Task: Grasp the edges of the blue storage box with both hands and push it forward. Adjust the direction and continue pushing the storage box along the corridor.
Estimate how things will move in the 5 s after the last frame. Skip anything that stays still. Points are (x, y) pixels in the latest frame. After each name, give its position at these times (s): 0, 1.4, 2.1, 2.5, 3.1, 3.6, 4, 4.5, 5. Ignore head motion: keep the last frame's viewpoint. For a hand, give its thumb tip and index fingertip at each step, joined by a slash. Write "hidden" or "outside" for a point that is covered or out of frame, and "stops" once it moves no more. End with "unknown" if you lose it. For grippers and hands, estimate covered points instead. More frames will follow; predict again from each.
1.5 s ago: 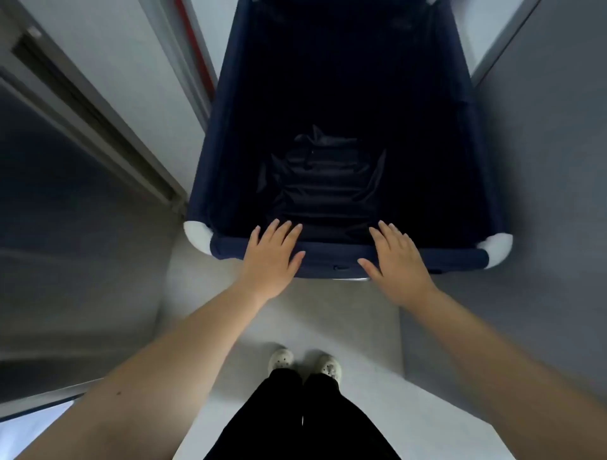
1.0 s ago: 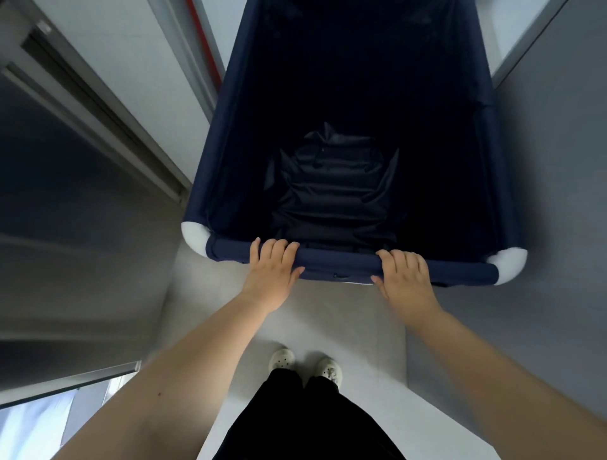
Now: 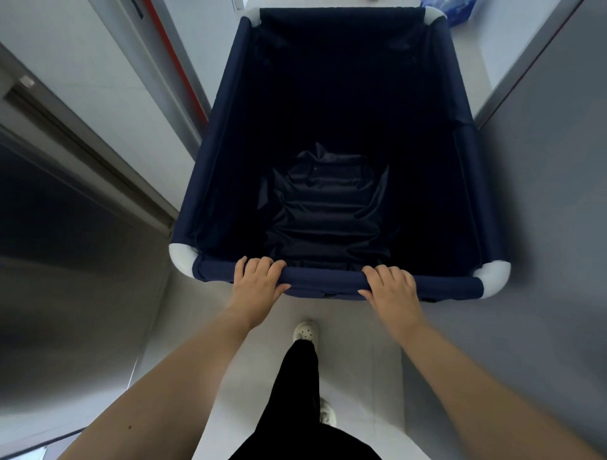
navy blue fabric storage cart: (341, 154) (344, 20) outside outside outside outside outside outside outside
left hand: (286, 282)/(279, 263) (305, 117)/(299, 109) (330, 58)/(326, 52) (343, 34)/(342, 26) (405, 6)/(404, 0) outside outside outside (411, 2)/outside
right hand: (362, 294)/(371, 273) (361, 127)/(367, 112) (377, 62)/(384, 53) (384, 22)/(392, 26) outside outside/(406, 3) outside/(405, 4) (423, 5)/(435, 7) (459, 31)/(472, 31)

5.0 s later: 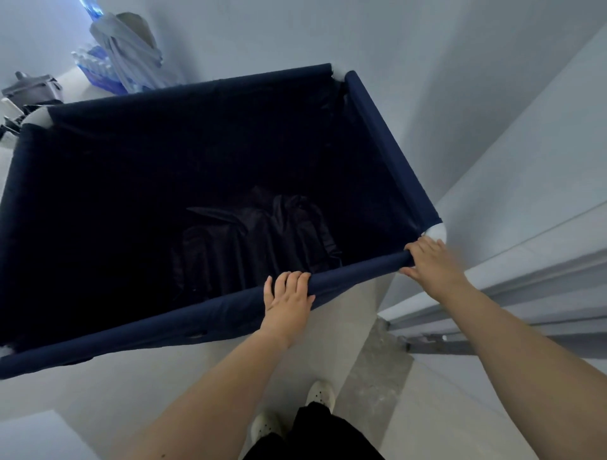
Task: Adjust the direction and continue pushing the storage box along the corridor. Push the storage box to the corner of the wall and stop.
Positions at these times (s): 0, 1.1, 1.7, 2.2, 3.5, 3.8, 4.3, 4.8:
navy blue fabric storage cart: (213, 209) (241, 204) (190, 201) (198, 194) (232, 144) (237, 138) (204, 113) (157, 101)
left hand: (310, 289)/(305, 268) (258, 316)/(261, 279) (116, 340)/(129, 298) (120, 323)/(138, 291) (142, 216)/(163, 197) (149, 215)/(172, 198) (122, 181)/(149, 175) (98, 136)/(120, 131)
right hand: (398, 266)/(405, 250) (329, 297)/(336, 262) (170, 325)/(189, 294) (180, 312)/(201, 291) (187, 228)/(210, 216) (194, 228)/(218, 216) (160, 199)/(186, 194) (85, 162)/(109, 166)

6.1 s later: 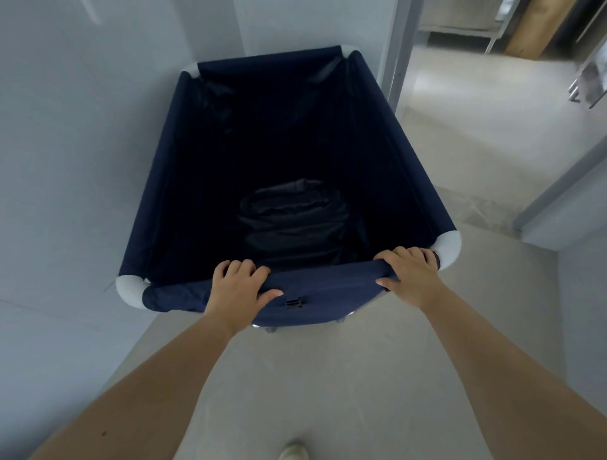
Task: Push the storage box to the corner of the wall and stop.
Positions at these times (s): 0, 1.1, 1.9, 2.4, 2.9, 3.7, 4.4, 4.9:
navy blue fabric storage cart: (283, 180) (283, 145) (256, 137) (213, 117) (207, 113) (199, 119) (202, 112) (212, 98)
left hand: (277, 287)/(260, 277) (257, 246)/(248, 233) (202, 222)/(198, 210) (151, 181)/(153, 179) (153, 186)/(155, 171) (159, 194)/(163, 193) (170, 192)/(166, 179) (234, 195)/(215, 178)
right hand: (375, 274)/(373, 255) (347, 249)/(352, 232) (290, 243)/(298, 225) (223, 215)/(233, 201) (204, 202)/(220, 187) (226, 218)/(249, 209) (226, 207)/(252, 200) (261, 212)/(261, 190)

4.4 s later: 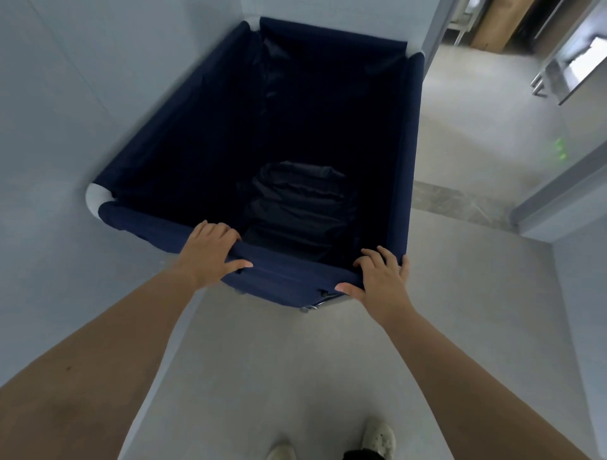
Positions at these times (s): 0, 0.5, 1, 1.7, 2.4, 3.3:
navy blue fabric storage cart: (286, 156) (312, 143) (339, 135) (366, 107) (362, 100) (365, 104)
left hand: (251, 261)/(236, 241) (352, 266)/(318, 244) (405, 267)/(379, 251) (401, 272)/(374, 259) stops
right hand: (338, 280)/(356, 262) (392, 287)/(379, 255) (409, 228)/(391, 202) (412, 185)/(391, 174) stops

